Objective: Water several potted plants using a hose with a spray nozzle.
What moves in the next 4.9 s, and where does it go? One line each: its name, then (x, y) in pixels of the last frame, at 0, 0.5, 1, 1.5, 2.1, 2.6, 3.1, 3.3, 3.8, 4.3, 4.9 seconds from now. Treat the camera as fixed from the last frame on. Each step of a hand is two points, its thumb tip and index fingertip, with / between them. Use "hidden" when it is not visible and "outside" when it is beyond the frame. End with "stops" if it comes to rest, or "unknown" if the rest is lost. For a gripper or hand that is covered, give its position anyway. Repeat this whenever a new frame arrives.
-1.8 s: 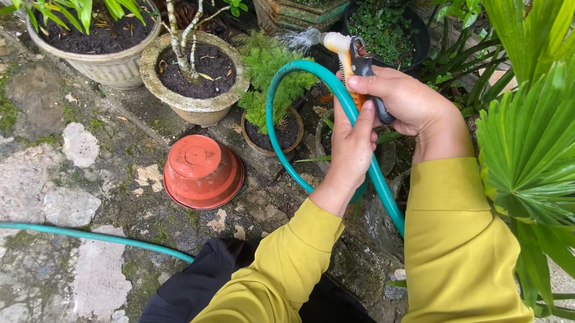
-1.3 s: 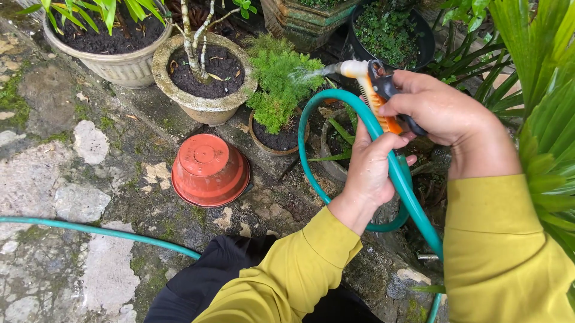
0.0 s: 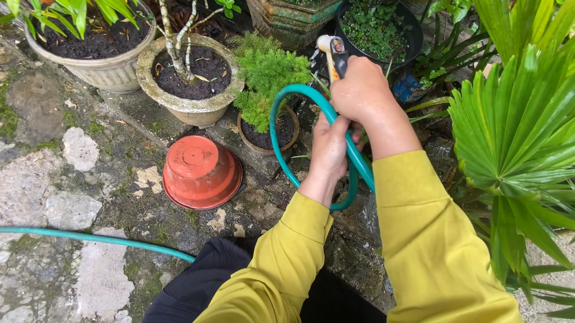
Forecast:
orange and black spray nozzle: (335, 58) (330, 55) (330, 77) (331, 101) (338, 81) (356, 78) (363, 82) (362, 80) (352, 71) (340, 52) (332, 60)
teal garden hose: (329, 112) (326, 109) (331, 126) (347, 139) (349, 130) (354, 129) (365, 132) (365, 130) (356, 120) (343, 109) (335, 116)
left hand: (351, 112)/(352, 104) (344, 103)/(347, 102) (348, 116)/(342, 101) (368, 126)/(357, 122) (374, 124)/(341, 94) (381, 131)/(361, 102) (392, 140)/(372, 103) (392, 141)/(372, 101) (382, 130)/(367, 96) (368, 123)/(343, 79) (363, 126)/(343, 91)
right hand: (341, 84)/(344, 79) (329, 83)/(342, 75) (329, 99)/(334, 92) (330, 112)/(340, 116) (334, 100)/(338, 99) (351, 93)/(361, 90) (362, 101)/(366, 99) (363, 98)/(370, 91) (355, 89)/(361, 88) (340, 77)/(351, 75) (332, 87)/(344, 85)

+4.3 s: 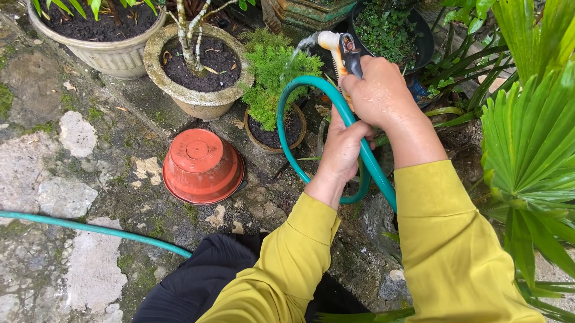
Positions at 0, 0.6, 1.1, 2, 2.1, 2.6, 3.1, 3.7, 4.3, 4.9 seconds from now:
orange and black spray nozzle: (346, 56) (337, 64) (332, 76) (337, 75) (336, 75) (336, 77) (354, 69) (342, 69) (343, 80) (345, 73)
teal garden hose: (345, 112) (336, 119) (339, 125) (341, 121) (340, 121) (344, 123) (347, 120) (348, 129) (313, 96) (326, 108)
left hand: (371, 127)/(346, 82) (365, 129)/(345, 94) (367, 134)/(344, 98) (366, 118)/(349, 95) (366, 119)/(349, 95) (373, 118)/(356, 97) (371, 116)/(360, 92) (331, 97)/(352, 94) (319, 101)/(349, 97) (342, 99)/(352, 95)
right hand: (345, 81)/(354, 79) (337, 90)/(347, 89) (335, 97)/(343, 97) (339, 95)/(348, 96) (339, 95)/(347, 96) (338, 97)/(350, 84) (355, 95)/(362, 86) (337, 97)/(338, 92) (328, 103)/(350, 73) (361, 100)/(350, 79)

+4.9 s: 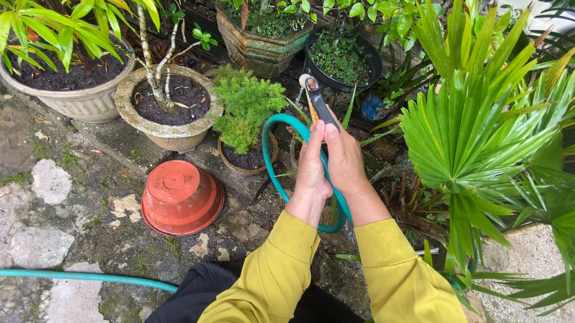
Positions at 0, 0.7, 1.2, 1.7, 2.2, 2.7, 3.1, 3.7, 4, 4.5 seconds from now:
orange and black spray nozzle: (316, 101) (295, 107) (296, 113) (301, 114) (315, 105) (329, 114) (330, 127) (377, 118) (367, 122) (360, 125)
teal garden hose: (304, 133) (295, 142) (300, 147) (300, 146) (306, 141) (310, 137) (318, 147) (314, 149) (309, 149) (304, 147)
left hand: (317, 124)/(327, 120) (303, 125)/(306, 113) (307, 128)/(312, 121) (307, 130)/(316, 122) (322, 127)/(327, 120) (320, 126)/(338, 127) (332, 138)/(349, 141) (323, 131)/(316, 130) (319, 140)/(303, 129) (315, 142)/(304, 130)
right hand: (332, 124)/(323, 106) (320, 122)/(303, 130) (324, 124)/(303, 137) (326, 127)/(307, 137) (337, 132)/(318, 139) (332, 128)/(331, 117) (340, 131)/(337, 151) (395, 112)/(376, 120) (387, 115)/(368, 121) (380, 114)/(361, 123)

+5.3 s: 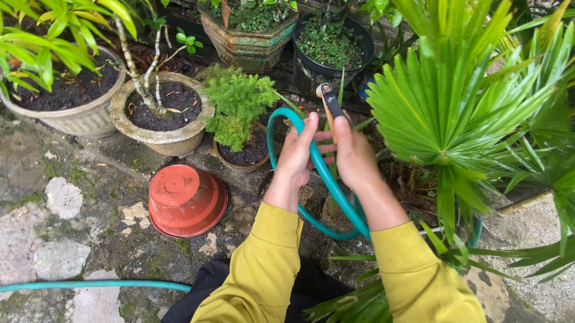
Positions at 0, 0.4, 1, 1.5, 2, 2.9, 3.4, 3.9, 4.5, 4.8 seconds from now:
orange and black spray nozzle: (331, 106) (301, 125) (271, 118) (289, 160) (294, 211) (416, 205) (386, 184) (324, 198) (334, 205) (333, 197)
teal garden hose: (310, 146) (287, 154) (251, 140) (273, 183) (268, 216) (220, 189) (197, 186) (115, 152) (147, 158) (176, 177)
left hand: (312, 115)/(316, 118) (295, 134)/(305, 129) (263, 139)/(272, 140) (293, 182)/(295, 169) (284, 219)/(288, 210) (229, 195)/(228, 182) (200, 197)/(204, 179) (109, 161)/(134, 145) (142, 169)/(162, 152) (171, 188)/(187, 171)
right hand: (342, 114)/(328, 120) (300, 137)/(295, 134) (266, 166)/(267, 150) (279, 211)/(288, 181) (288, 244)/(292, 208) (406, 208)/(401, 202) (372, 189)/(373, 189) (303, 197)/(310, 200) (315, 208)/(318, 208) (322, 204)/(323, 201)

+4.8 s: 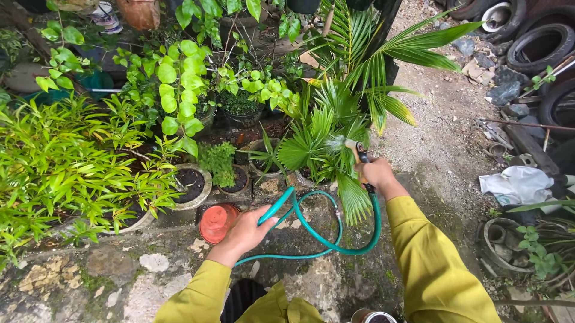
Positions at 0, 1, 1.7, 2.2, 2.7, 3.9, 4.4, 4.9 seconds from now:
orange and black spray nozzle: (361, 158) (361, 156) (362, 168) (379, 160) (379, 151) (390, 117) (392, 108) (383, 95)
teal garden hose: (270, 213) (246, 219) (240, 220) (240, 226) (220, 229) (274, 183) (296, 173) (307, 163)
left hand: (275, 219)/(270, 206) (255, 227)/(246, 210) (250, 229)/(244, 216) (249, 235)/(244, 223) (231, 236)/(225, 223) (285, 191)/(274, 169) (307, 179)/(295, 161) (320, 170)/(308, 149)
right hand: (358, 167)/(357, 165) (352, 164)/(355, 163) (352, 175)/(355, 172) (369, 168)/(373, 169) (369, 157)/(371, 156) (389, 117)/(393, 115) (394, 106)/(397, 108) (384, 93)/(385, 96)

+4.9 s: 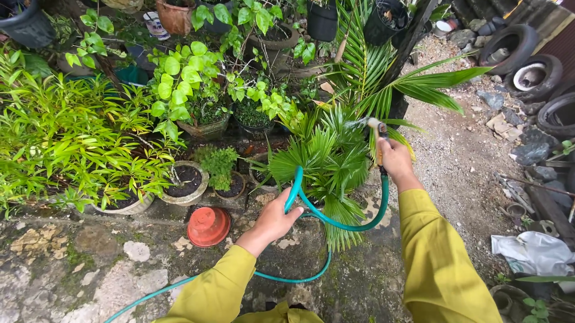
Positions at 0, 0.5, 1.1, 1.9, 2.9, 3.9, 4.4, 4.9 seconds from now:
orange and black spray nozzle: (380, 140) (385, 149) (370, 158) (372, 133) (369, 73) (364, 63) (359, 63) (358, 69)
teal garden hose: (291, 199) (290, 199) (290, 193) (302, 162) (334, 85) (346, 77) stops
left hand: (302, 209)/(294, 184) (302, 210)/(295, 184) (299, 204)/(293, 180) (307, 171)/(304, 156) (351, 75)/(342, 82) (368, 69)/(369, 78) (368, 72)/(359, 76) (365, 78)/(357, 83)
right hand: (381, 139)/(383, 140) (387, 147)/(387, 152) (373, 157)/(370, 160) (374, 130)/(371, 133) (371, 71)/(365, 77) (376, 61)/(361, 76) (379, 88)/(369, 98) (373, 102)/(367, 113)

